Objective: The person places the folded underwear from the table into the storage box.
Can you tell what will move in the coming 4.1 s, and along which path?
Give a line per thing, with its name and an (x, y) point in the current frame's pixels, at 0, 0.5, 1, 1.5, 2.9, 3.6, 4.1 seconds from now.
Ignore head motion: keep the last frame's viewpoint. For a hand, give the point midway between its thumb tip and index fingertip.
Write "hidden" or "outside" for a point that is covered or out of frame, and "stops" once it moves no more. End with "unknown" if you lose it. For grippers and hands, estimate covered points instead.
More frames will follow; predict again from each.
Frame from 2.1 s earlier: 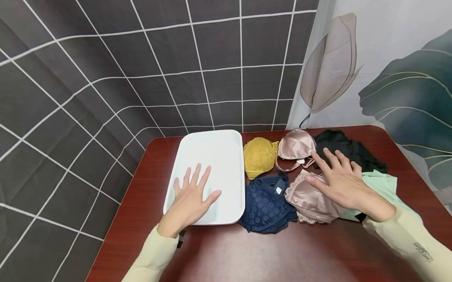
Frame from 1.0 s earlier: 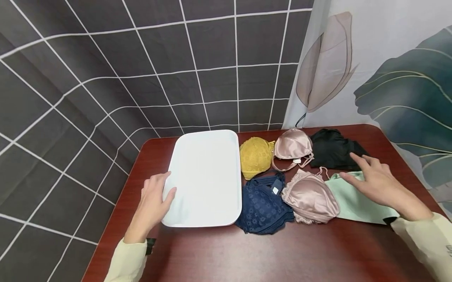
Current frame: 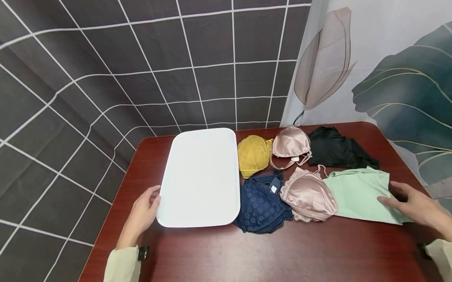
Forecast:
mint green bra: (364, 195) (364, 195) (364, 195) (359, 193) (332, 151) (253, 165) (208, 182)
left hand: (161, 192) (162, 189) (163, 183) stops
right hand: (394, 189) (387, 189) (382, 191) (377, 198) (364, 151) (278, 164) (226, 175)

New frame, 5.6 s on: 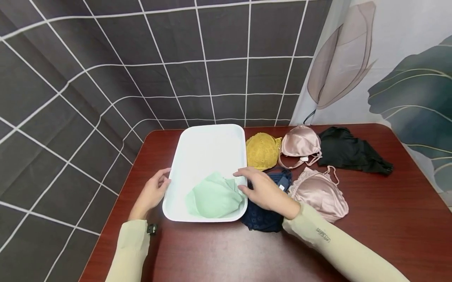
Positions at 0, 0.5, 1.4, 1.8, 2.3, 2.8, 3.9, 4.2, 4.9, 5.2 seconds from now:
pink satin bra with ruffled trim: (319, 194) (319, 194) (319, 194) (325, 196) (323, 195) (327, 188) (299, 164) (273, 161) (223, 174) (213, 188)
right hand: (239, 182) (278, 179) (335, 187) (331, 191) (331, 190) (335, 187) (312, 172) (291, 168) (235, 177) (219, 187)

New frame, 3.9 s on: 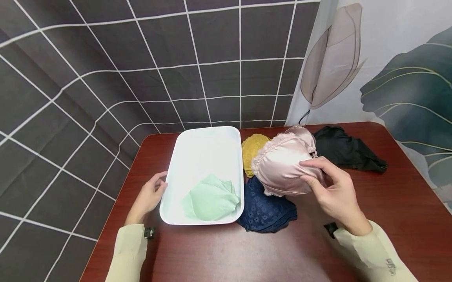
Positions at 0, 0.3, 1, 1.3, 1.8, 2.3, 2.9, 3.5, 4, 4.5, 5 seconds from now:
pink satin bra with ruffled trim: (287, 164) (261, 162) (217, 175) (208, 189) (206, 197) stops
navy lace bra: (266, 206) (266, 206) (266, 206) (266, 206) (266, 206) (266, 206) (266, 206) (266, 206) (265, 202) (264, 202) (267, 193)
right hand: (305, 171) (283, 168) (229, 179) (215, 188) (212, 197) (220, 186) (255, 176) (271, 186) (273, 199) (268, 199) (275, 195)

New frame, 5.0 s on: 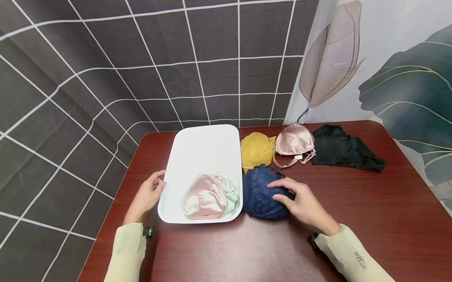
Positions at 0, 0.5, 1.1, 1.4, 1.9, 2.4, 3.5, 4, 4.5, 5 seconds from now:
navy lace bra: (266, 193) (266, 170) (238, 168) (211, 177) (190, 192) (198, 194) (209, 195) stops
right hand: (274, 194) (285, 176) (258, 174) (231, 182) (204, 195) (204, 194) (224, 178) (254, 162) (284, 156) (309, 147)

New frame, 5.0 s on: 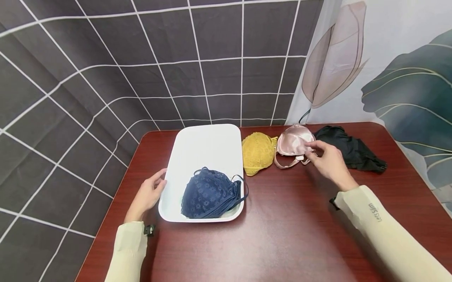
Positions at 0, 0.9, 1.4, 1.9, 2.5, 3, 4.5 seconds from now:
black bra: (347, 147) (347, 147) (337, 145) (330, 146) (327, 146) (335, 140) (275, 124)
right hand: (311, 148) (357, 140) (350, 141) (341, 139) (337, 141) (353, 135) (292, 117)

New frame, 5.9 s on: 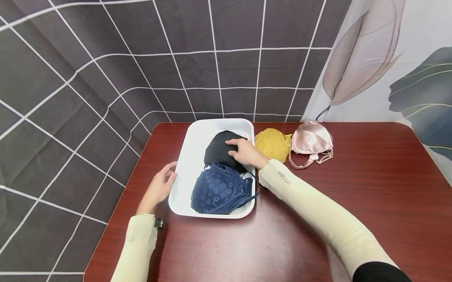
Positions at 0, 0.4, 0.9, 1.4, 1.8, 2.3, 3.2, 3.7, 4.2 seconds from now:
small pink satin bra with straps: (311, 139) (311, 139) (311, 139) (311, 139) (311, 139) (311, 139) (316, 139) (317, 138) (324, 121)
right hand: (230, 146) (234, 145) (249, 135) (285, 126) (317, 122) (332, 132) (330, 132) (327, 130) (334, 119)

